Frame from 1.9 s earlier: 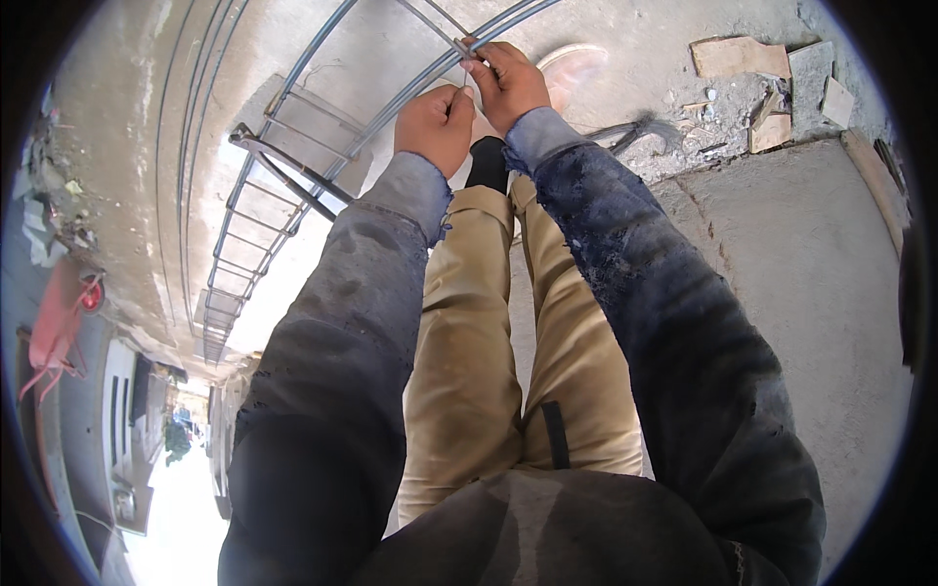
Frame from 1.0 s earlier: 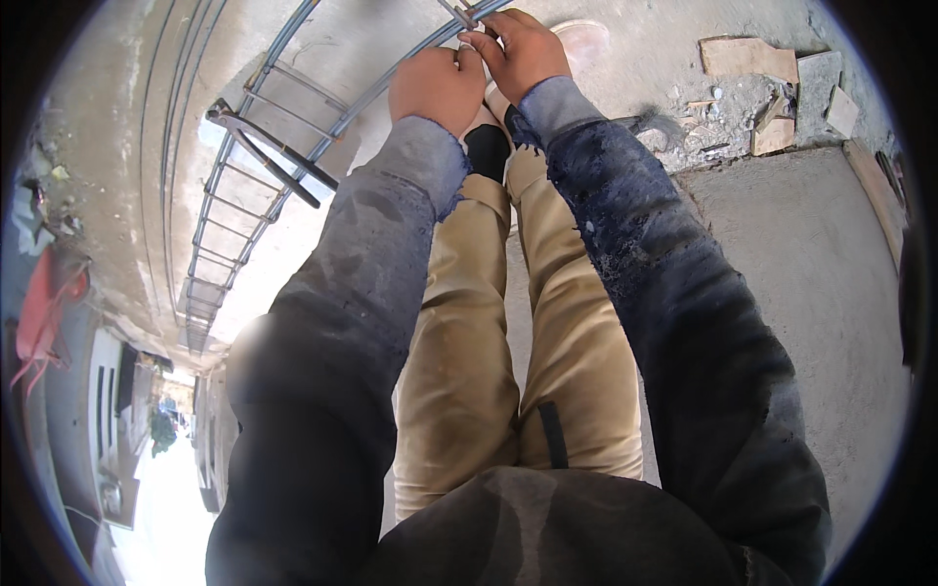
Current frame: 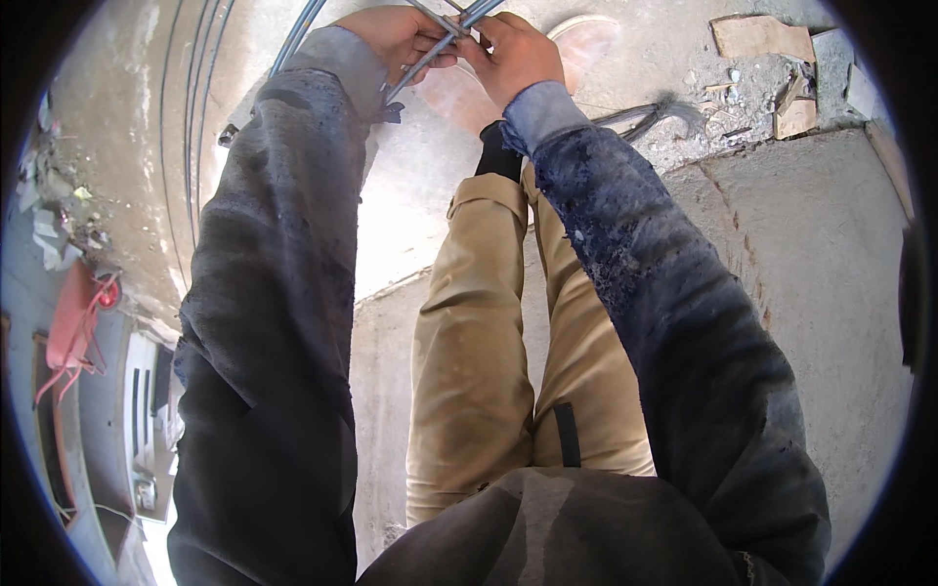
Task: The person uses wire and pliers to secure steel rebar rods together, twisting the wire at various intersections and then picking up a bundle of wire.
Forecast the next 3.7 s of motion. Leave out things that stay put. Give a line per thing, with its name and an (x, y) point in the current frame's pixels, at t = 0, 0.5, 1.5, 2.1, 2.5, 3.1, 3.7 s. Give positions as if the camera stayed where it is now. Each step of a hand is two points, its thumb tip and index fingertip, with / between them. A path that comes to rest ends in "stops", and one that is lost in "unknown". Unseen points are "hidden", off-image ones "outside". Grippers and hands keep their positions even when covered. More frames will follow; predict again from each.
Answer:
short piece of thin tie wire: (457, 40) (456, 33) (464, 44) (468, 49) (478, 45) (470, 45) (484, 37)
left hand: (452, 28)/(461, 47) (436, 21)/(441, 21) (479, 39)/(495, 46) (485, 58)/(500, 59) (473, 46)/(476, 64) (521, 36)/(533, 33) (372, 185)/(377, 177)
right hand: (463, 43)/(475, 28) (472, 41)/(480, 28) (488, 53)/(481, 62) (500, 61)/(498, 49) (494, 46)/(495, 52) (476, 53)/(493, 48) (512, 26)/(513, 45)

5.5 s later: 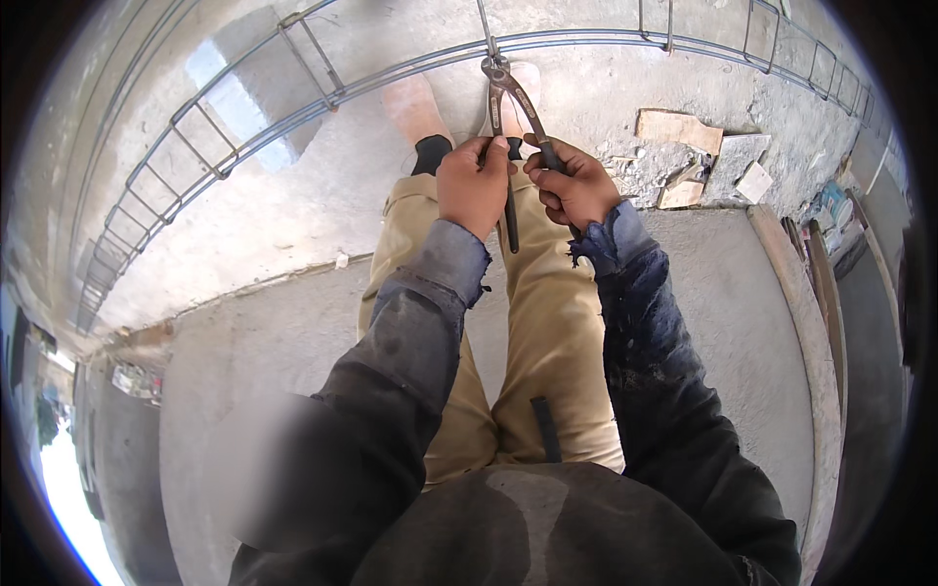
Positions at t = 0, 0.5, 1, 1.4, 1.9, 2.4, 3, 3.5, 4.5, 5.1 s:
long black-handled tying pliers: (519, 132) (523, 141) (529, 131) (531, 144) (528, 141) (524, 141) (528, 148) (525, 150) (544, 133) (519, 145)
short piece of thin tie wire: (494, 59) (494, 59) (547, 81) hidden hidden hidden hidden hidden (521, 96) (468, 69)
left hand: (499, 140)/(504, 151) (477, 109)/(473, 113) (530, 58)/(526, 83) (522, 65)/(514, 86) (536, 69)/(525, 86) (526, 66)/(523, 80) (533, 73)/(525, 91) (529, 76)/(522, 82) (533, 99)/(529, 111) (457, 78)/(468, 93)
right hand: (534, 178)/(520, 155) (538, 143)/(497, 146) (520, 192)/(537, 147) (549, 180)/(511, 172) (521, 189)/(536, 167) (514, 192)/(511, 190) (534, 181)/(522, 171) (510, 197)/(536, 166) (556, 192)/(578, 147) (558, 204)/(543, 191)

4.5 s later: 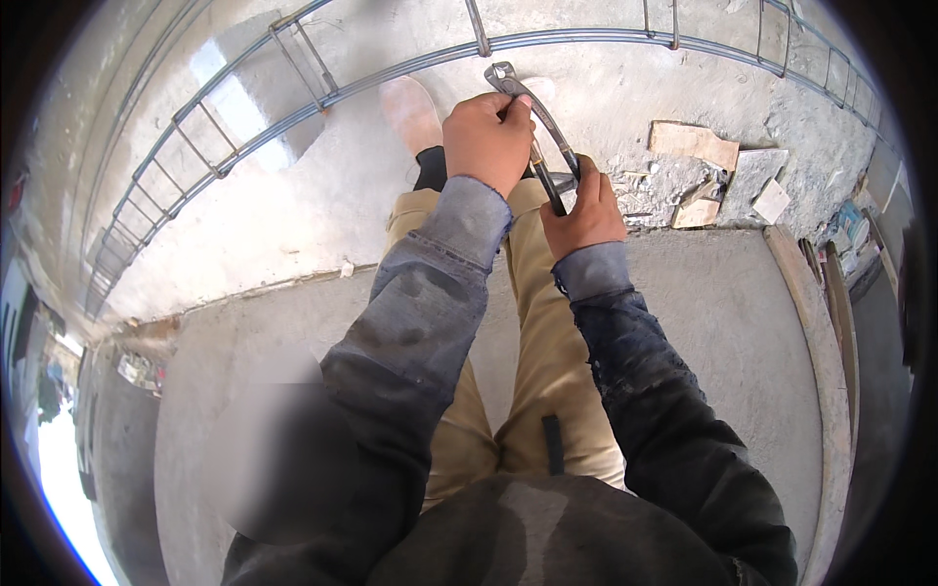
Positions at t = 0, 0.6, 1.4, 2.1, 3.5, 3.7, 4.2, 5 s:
long black-handled tying pliers: (544, 138) (517, 151) (728, 33) stops
short piece of thin tie wire: (522, 100) (457, 66) (525, 119) outside (535, 71) (582, 66) (585, 63) (459, 67)
left hand: (533, 102)/(531, 115) (446, 75)/(456, 89) (526, 94)/(531, 95) outside (507, 123)/(529, 107) (532, 129)/(551, 134) outside outside
right hand: (560, 204)/(584, 156) (560, 216)/(544, 202) (607, 69)/(605, 53) outside (528, 93)/(510, 85) (574, 80)/(549, 75) (571, 83)/(552, 77) (473, 101)/(451, 84)

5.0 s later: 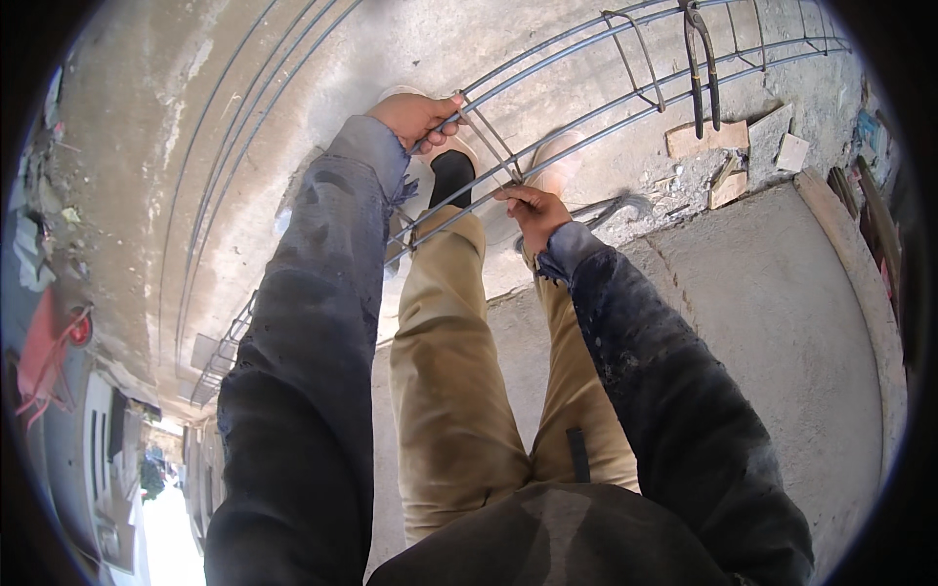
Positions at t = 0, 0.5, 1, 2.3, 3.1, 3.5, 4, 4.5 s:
short piece of thin tie wire: (498, 186) (494, 131) (451, 104) (463, 107) (462, 116) (457, 121) (458, 111) (456, 112)
left hand: (464, 97)/(461, 122) (464, 99)/(455, 121) (453, 94)/(455, 111) (443, 89)/(441, 87) (458, 134)/(454, 147) (460, 145)/(456, 139) (452, 120)/(449, 139) (445, 104)/(444, 114)
right hand: (517, 207)/(496, 198) (513, 158)/(501, 150) (455, 128)/(455, 123) (486, 124)/(479, 118) (464, 120)/(471, 121) (460, 119)/(475, 123) (469, 127)/(470, 122) (461, 122)/(468, 121)

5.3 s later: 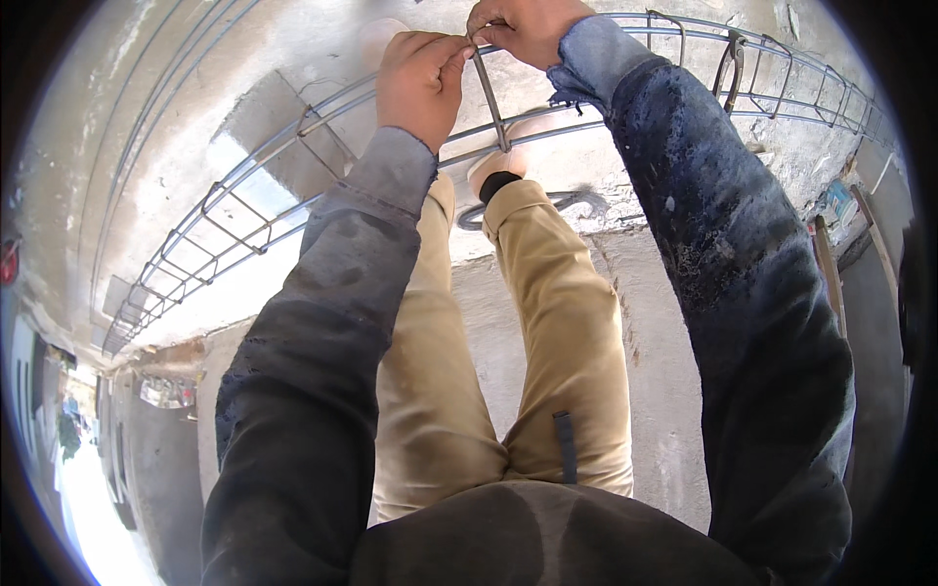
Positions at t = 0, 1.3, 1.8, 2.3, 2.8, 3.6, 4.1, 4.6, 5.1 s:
short piece of thin tie wire: (473, 42) (436, 32) (408, 32) (429, 35) (449, 42) (480, 42) stops
left hand: (468, 50)/(470, 43) (429, 32)/(408, 41) outside (418, 31)/(428, 20) (445, 35)/(421, 26) (308, 7)/(323, 71) (332, 376)/(430, 391) (440, 76)/(468, 29) (435, 62)/(489, 32)
right hand: (490, 29)/(485, 26) (556, 227)/(552, 213) (544, 230)/(536, 219) (536, 234)/(528, 223) (530, 225)/(523, 215) (552, 180)/(547, 169) (685, 108)/(706, 85) (697, 100)/(742, 87) (703, 108)/(740, 98)

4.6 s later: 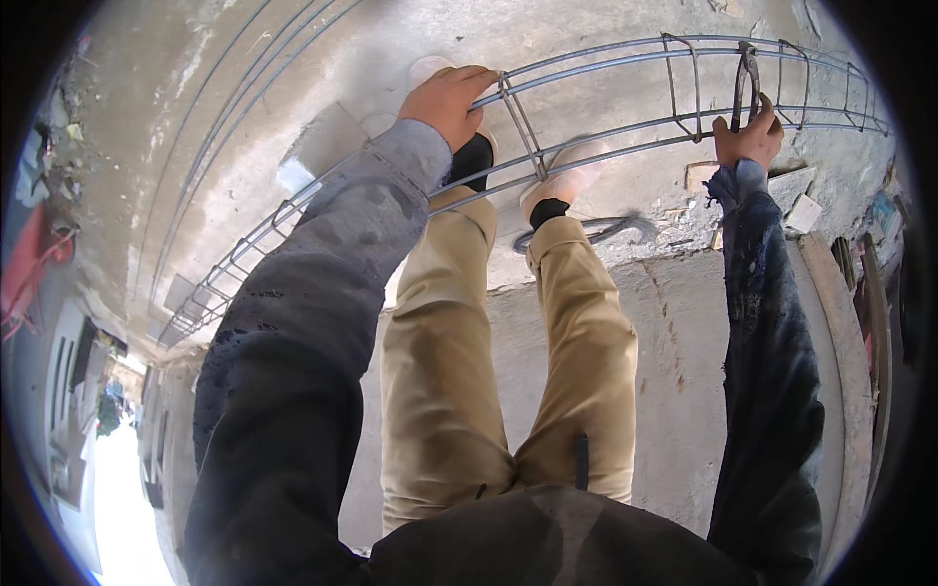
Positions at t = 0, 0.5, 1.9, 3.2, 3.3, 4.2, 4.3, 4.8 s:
long black-handled tying pliers: (746, 88) (759, 96) (588, 32) (588, 55) (581, 51) (553, 56) (554, 48) (591, 55)
short piece of thin tie wire: (503, 81) (504, 78) (503, 83) (508, 87) (505, 86) (466, 103) (469, 99) (508, 85)
left hand: (477, 112)/(497, 68) (473, 100)/(516, 69) (493, 97)/(527, 73) (503, 97)/(536, 76) (504, 96)/(538, 74) (502, 101)/(525, 88) (502, 98)/(523, 88) (504, 100)/(530, 83)
right hand: (722, 115)/(763, 96) (731, 122)/(765, 108) (606, 37)/(601, 44) (620, 50)/(600, 29) (615, 40)/(579, 19) (512, 56)/(540, 62) (506, 45)/(545, 55) (604, 75)/(598, 68)

